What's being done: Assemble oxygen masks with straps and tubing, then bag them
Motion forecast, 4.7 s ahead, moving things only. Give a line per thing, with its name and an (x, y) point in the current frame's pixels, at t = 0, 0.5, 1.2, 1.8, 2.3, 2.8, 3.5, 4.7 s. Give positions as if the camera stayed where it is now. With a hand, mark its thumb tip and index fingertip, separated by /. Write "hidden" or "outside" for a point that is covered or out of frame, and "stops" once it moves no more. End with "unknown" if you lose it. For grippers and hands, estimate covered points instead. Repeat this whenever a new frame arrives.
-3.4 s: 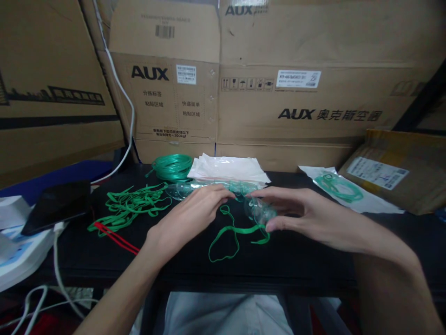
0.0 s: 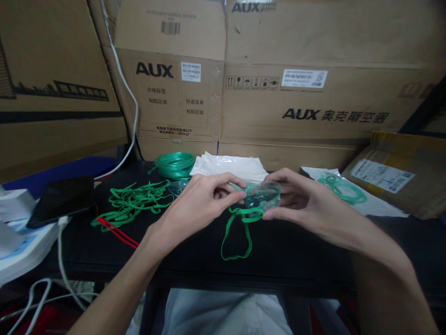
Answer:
clear oxygen mask: (263, 196) (257, 201) (259, 199) (249, 182) (249, 185) (246, 188) (261, 181) (274, 185)
green elastic strap: (239, 225) (231, 214) (230, 206) (239, 192) (234, 195) (235, 190) (234, 195) (259, 206)
left hand: (247, 196)/(249, 194) (248, 194)/(247, 189) (248, 189)/(251, 191) (262, 198)/(252, 183) (245, 193)/(245, 182) (243, 192)/(242, 181) (252, 202)/(246, 193) (183, 145)/(179, 145)
right hand: (259, 217)/(262, 191) (266, 194)/(258, 194) (252, 191)/(251, 189) (255, 185)/(254, 189) (280, 173)/(282, 177) (285, 170)/(290, 172) (248, 192)/(247, 180) (261, 194)/(255, 183)

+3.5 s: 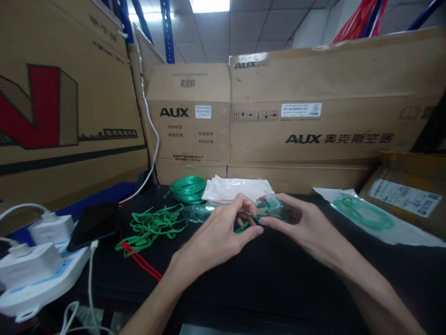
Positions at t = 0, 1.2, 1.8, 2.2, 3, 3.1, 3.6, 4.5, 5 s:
clear oxygen mask: (270, 207) (282, 211) (283, 210) (334, 190) (397, 212) (394, 214) (302, 306) (275, 241) (269, 224)
green elastic strap: (245, 224) (256, 232) (258, 233) (307, 228) (344, 263) (358, 275) outside (312, 305) (304, 288)
coil of green tubing: (188, 186) (187, 182) (177, 146) (216, 162) (244, 263) (244, 266) (232, 273) (251, 288) (247, 291)
left hand: (262, 229)/(256, 220) (196, 171)/(192, 171) (188, 131)/(185, 136) (223, 136)/(221, 147) (257, 267)/(266, 254) (252, 250)/(262, 238) (239, 237)/(242, 237) (255, 239)/(258, 230) (235, 214)/(237, 209)
right hand: (258, 219)/(256, 206) (270, 221)/(264, 208) (272, 219)/(266, 210) (319, 197)/(304, 189) (375, 228)/(352, 206) (369, 230)/(350, 210) outside/(288, 304) (274, 256)/(259, 237) (257, 232)/(258, 227)

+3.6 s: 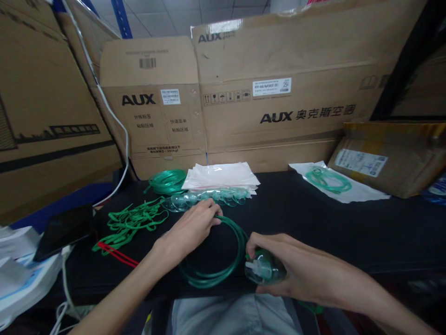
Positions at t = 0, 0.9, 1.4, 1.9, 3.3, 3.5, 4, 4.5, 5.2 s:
clear oxygen mask: (266, 267) (246, 218) (238, 203) (241, 252) (231, 210) (231, 210) (233, 210) (240, 209) (232, 208)
green elastic strap: (312, 306) (273, 264) (264, 253) (246, 295) (244, 264) (246, 264) (251, 268) (238, 255) (241, 262)
coil of green tubing: (213, 251) (225, 262) (223, 264) (205, 250) (210, 236) (211, 237) (210, 238) (211, 240) (213, 241)
left hand: (217, 220)/(221, 219) (229, 219)/(233, 211) (211, 200)/(214, 194) (206, 201)/(209, 194) (216, 206)/(221, 201) (215, 206)/(218, 202) (217, 205)/(220, 206) (222, 201)/(225, 199) (214, 201)/(222, 205)
right hand: (266, 292)/(254, 267) (245, 230)/(231, 216) (224, 213)/(229, 208) (223, 275)/(232, 264) (218, 216)/(217, 211) (219, 212)/(219, 211) (220, 211)/(224, 217) (226, 197)/(231, 214) (223, 207)/(219, 211)

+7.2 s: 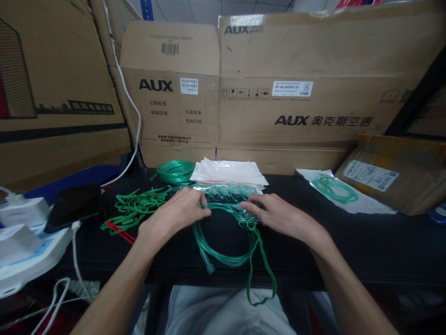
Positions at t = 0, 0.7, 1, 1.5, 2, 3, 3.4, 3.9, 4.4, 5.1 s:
clear oxygen mask: (247, 214) (251, 183) (272, 156) (268, 169) (332, 152) (310, 158) (316, 154) (286, 190) (274, 204) (292, 219)
green elastic strap: (259, 265) (260, 208) (260, 157) (268, 173) (369, 133) (320, 159) (318, 157) (274, 181) (278, 195) hidden
coil of green tubing: (224, 234) (229, 186) (239, 166) (255, 190) (319, 168) (306, 172) (307, 173) (293, 223) (294, 235) (320, 255)
white and clear plastic pouch: (229, 173) (229, 173) (229, 173) (229, 173) (229, 173) (234, 169) (238, 166) (226, 171) (241, 171) (251, 186)
left hand: (205, 211)/(205, 207) (217, 173)/(214, 165) (227, 177)/(225, 169) (249, 211)/(250, 207) (268, 166)/(250, 170) (266, 176)/(261, 169) (245, 161)/(242, 161) (244, 182)/(243, 184) (257, 191)/(262, 186) (279, 222)/(280, 221)
right hand: (241, 203)/(247, 214) (203, 218)/(197, 248) (253, 164)/(236, 168) (247, 171)/(242, 173) (300, 161)/(302, 162) (287, 165)/(291, 166) (295, 158)/(292, 163) (281, 203)/(268, 200) (275, 214)/(265, 210) (293, 224)/(278, 222)

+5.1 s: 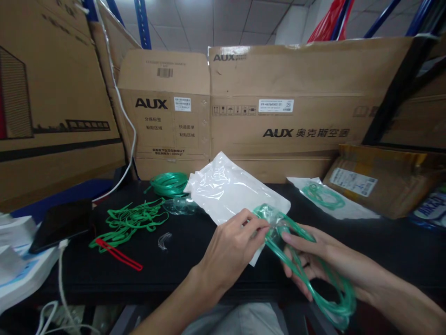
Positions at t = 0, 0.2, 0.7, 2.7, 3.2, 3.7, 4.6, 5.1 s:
clear oxygen mask: (279, 228) (279, 227) (286, 243) (292, 188) (325, 190) (317, 189) (304, 187) (301, 190)
coil of green tubing: (305, 263) (303, 261) (293, 266) (296, 195) (331, 194) (322, 193) (309, 193) (305, 195)
white and clear plastic pouch: (236, 198) (239, 205) (257, 215) (297, 197) (328, 195) (320, 194) (309, 193) (306, 195)
left hand: (267, 232)/(269, 231) (271, 236)/(274, 236) (291, 257)/(294, 257) (313, 260)/(329, 252) (322, 294)/(320, 293) (297, 290)/(303, 293) (290, 276)/(296, 276) (292, 282)/(299, 278)
right hand: (279, 233)/(268, 232) (275, 234)/(267, 234) (277, 242)/(270, 240) (305, 218)/(307, 213) (350, 190)/(347, 190) unknown

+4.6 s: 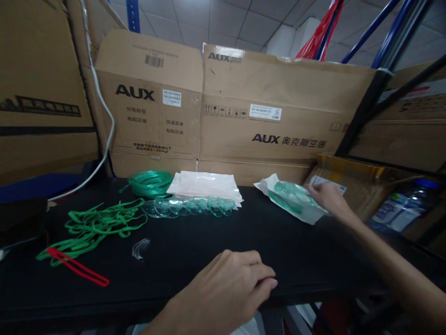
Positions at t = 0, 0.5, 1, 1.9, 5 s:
clear oxygen mask: (286, 192) (283, 194) (280, 197) (270, 194) (271, 192)
coil of green tubing: (290, 197) (286, 199) (283, 201) (273, 198) (273, 196)
white and clear plastic pouch: (291, 198) (288, 200) (284, 201) (276, 198) (275, 197)
left hand: (274, 284)/(279, 282) (276, 289)/(282, 285) (273, 292)/(281, 291) (273, 294)/(279, 292) unknown

